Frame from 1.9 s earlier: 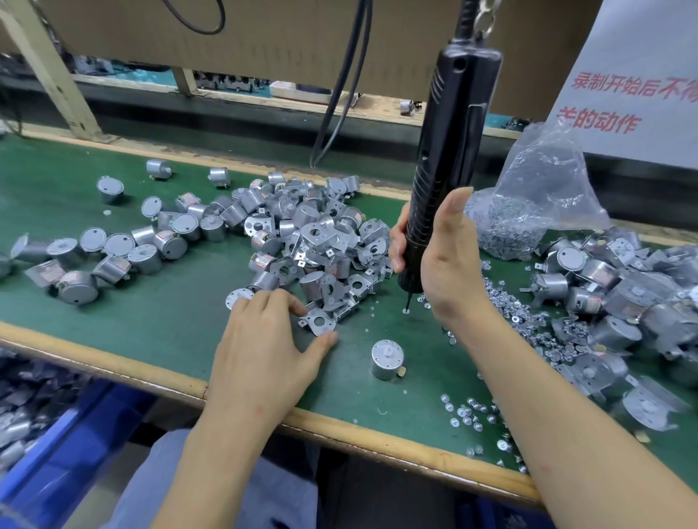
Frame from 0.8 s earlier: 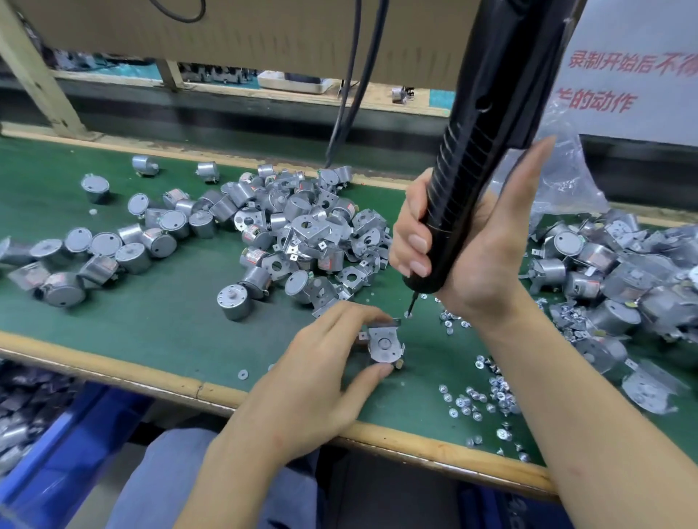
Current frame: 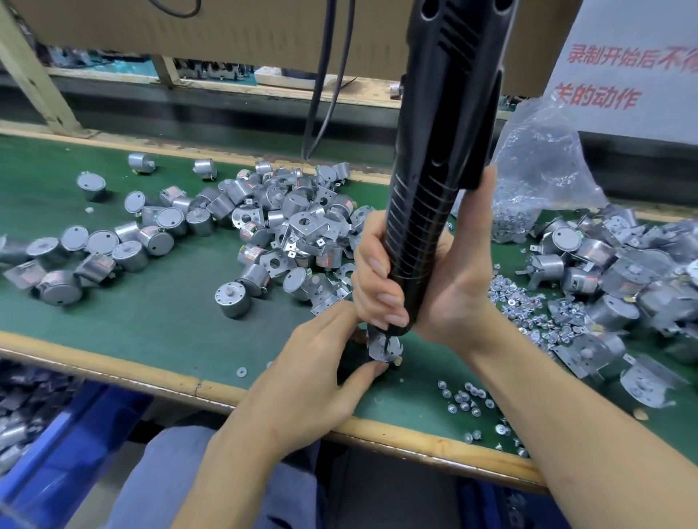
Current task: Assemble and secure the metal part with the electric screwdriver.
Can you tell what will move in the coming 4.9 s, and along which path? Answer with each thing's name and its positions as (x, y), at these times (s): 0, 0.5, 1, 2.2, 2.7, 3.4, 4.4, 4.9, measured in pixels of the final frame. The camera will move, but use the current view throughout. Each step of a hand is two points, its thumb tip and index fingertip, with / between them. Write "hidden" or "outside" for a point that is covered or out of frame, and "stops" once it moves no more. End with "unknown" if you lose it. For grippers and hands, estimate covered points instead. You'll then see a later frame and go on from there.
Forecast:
black electric screwdriver: (442, 142) (437, 159) (427, 168) (456, 140) (453, 150) (455, 146) (452, 148) (459, 136)
round silver motor: (384, 354) (384, 354) (383, 353) (367, 335) stops
metal mounting bracket: (383, 346) (384, 347) (383, 346) (367, 324) stops
left hand: (383, 360)/(387, 326) (389, 365)/(390, 331) (388, 363)/(384, 332) (375, 334)/(366, 316) (394, 349)/(365, 314) (386, 354)/(368, 313) (384, 353)/(365, 310) (387, 355)/(372, 313)
right hand: (473, 168)/(378, 271) (465, 174)/(375, 284) (465, 183)/(375, 293) (483, 150)/(407, 209) (477, 156)/(406, 217) (477, 158)/(403, 215) (479, 157)/(404, 217) (489, 149)/(404, 211)

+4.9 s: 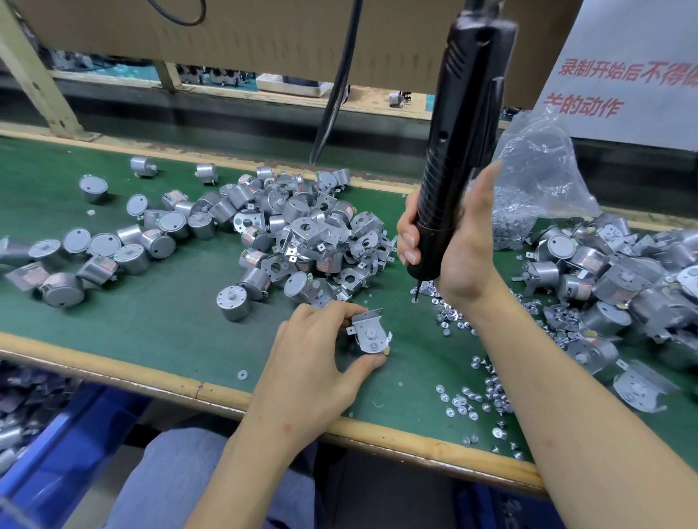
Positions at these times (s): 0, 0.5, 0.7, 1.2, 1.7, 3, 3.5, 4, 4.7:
black electric screwdriver: (458, 147) (436, 138) (428, 143) (424, 144) (406, 150) (468, 125) (440, 142) (422, 153) (445, 133)
round silver motor: (370, 341) (371, 342) (371, 342) (371, 342) (372, 342) (376, 342) (580, 268) hidden hidden
metal mounting bracket: (370, 332) (372, 334) (372, 335) (372, 334) (373, 334) (375, 333) (583, 255) hidden hidden
left hand: (386, 359)/(371, 317) (386, 357)/(370, 316) (385, 355)/(371, 314) (385, 355)/(370, 311) (386, 354)/(371, 310) (387, 356)/(376, 314) (629, 279)/(608, 254) outside (252, 307)/(216, 287)
right hand: (487, 161)/(404, 218) (474, 156)/(370, 232) (457, 175)/(364, 236) (451, 168)/(362, 239) (436, 175)/(355, 246) (489, 152)/(402, 215) unknown

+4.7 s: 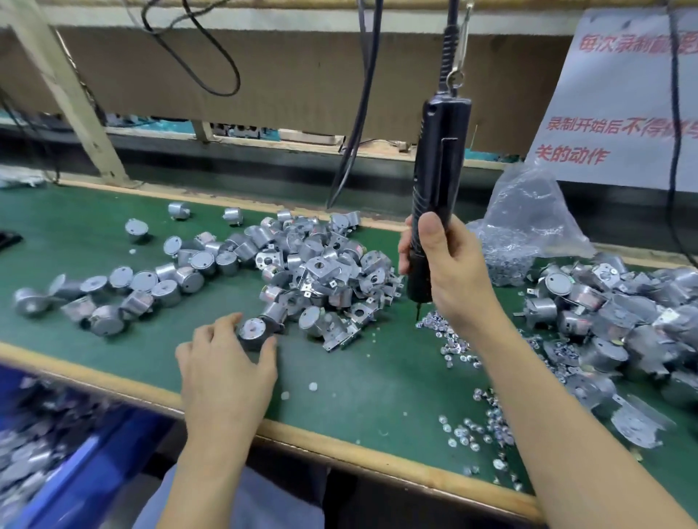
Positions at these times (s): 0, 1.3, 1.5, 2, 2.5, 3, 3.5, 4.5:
black electric screwdriver: (436, 191) (458, 208) (453, 211) (440, 212) (438, 215) (439, 215) (435, 209) (437, 208)
round silver motor: (254, 334) (374, 373) stops
left hand: (269, 338)/(238, 320) (383, 389)/(389, 351) (387, 387)/(390, 351) (385, 384)/(387, 349) (381, 388)/(388, 351) (386, 382)/(388, 351) (310, 352)/(343, 305) (318, 349)/(315, 354)
right hand: (424, 208)/(408, 234) (478, 208)/(422, 248) (474, 209)/(419, 249) (464, 214)/(406, 257) (460, 216)/(403, 257) (458, 215)/(403, 255) (456, 213)/(397, 252) (455, 213)/(396, 252)

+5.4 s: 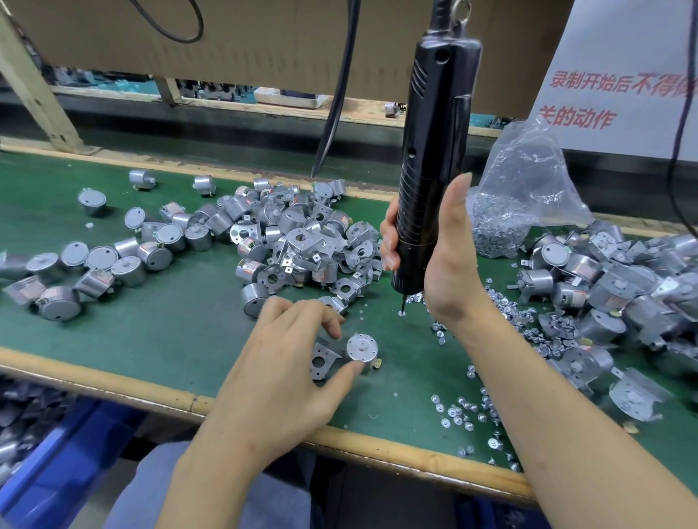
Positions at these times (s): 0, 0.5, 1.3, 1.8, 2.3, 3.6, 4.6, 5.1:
black electric screwdriver: (433, 164) (431, 160) (437, 153) (414, 165) (401, 178) (405, 164) (443, 174) (447, 176)
metal mounting bracket: (321, 361) (318, 352) (362, 345) (362, 347) (362, 349) (362, 343) stops
left hand: (363, 367)/(339, 342) (328, 366)/(323, 348) (376, 365)/(365, 321) (374, 359)/(362, 325) (371, 361)/(360, 336) (378, 363)/(354, 335) (381, 361)/(358, 329) (377, 370)/(358, 330)
right hand: (460, 166)/(384, 219) (454, 162)/(381, 217) (466, 176)/(365, 243) (436, 190)/(347, 251) (427, 196)/(339, 258) (458, 176)/(351, 256) (473, 173)/(403, 226) (479, 172)/(408, 227)

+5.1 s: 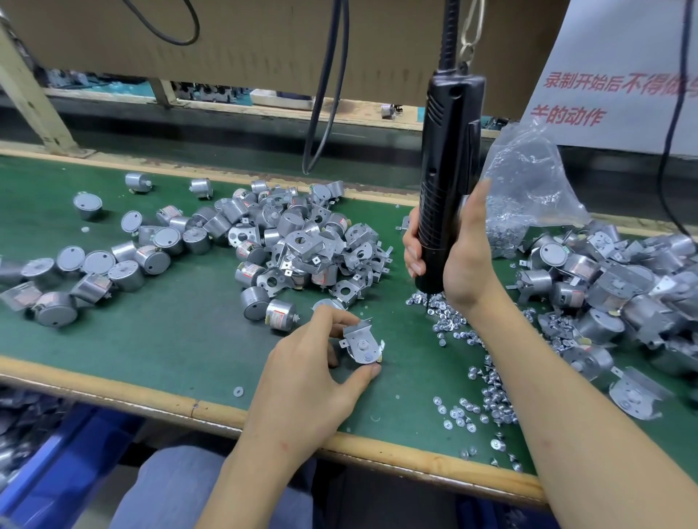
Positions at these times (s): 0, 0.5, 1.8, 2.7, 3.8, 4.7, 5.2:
black electric screwdriver: (447, 178) (447, 173) (448, 142) (399, 160) (385, 168) (458, 150) (440, 160)
round silver motor: (362, 351) (362, 351) (365, 354) (367, 356) (368, 355) (395, 312) hidden
metal mounting bracket: (361, 341) (361, 341) (364, 344) (367, 348) (368, 348) (397, 301) hidden
left hand: (379, 372)/(359, 332) (377, 370)/(365, 331) (382, 370)/(367, 328) (386, 370)/(366, 327) (385, 369)/(364, 324) (425, 327)/(404, 293) unknown
right hand: (480, 174)/(408, 229) (479, 178)/(404, 226) (484, 164)/(389, 223) (430, 191)/(348, 243) (405, 188)/(346, 255) (499, 143)/(414, 211) unknown

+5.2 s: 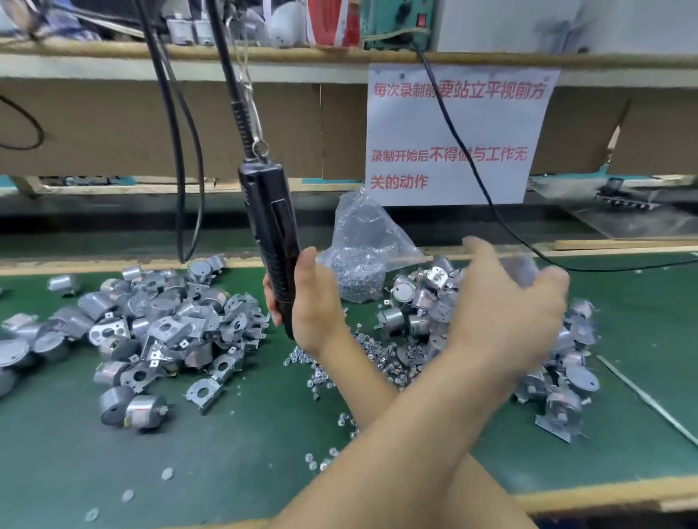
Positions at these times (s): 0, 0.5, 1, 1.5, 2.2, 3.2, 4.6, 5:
black electric screwdriver: (246, 252) (228, 264) (266, 244) (260, 256) (252, 258) (247, 264) stops
round silver motor: (145, 412) (145, 412) (144, 414) (143, 424) (227, 433) stops

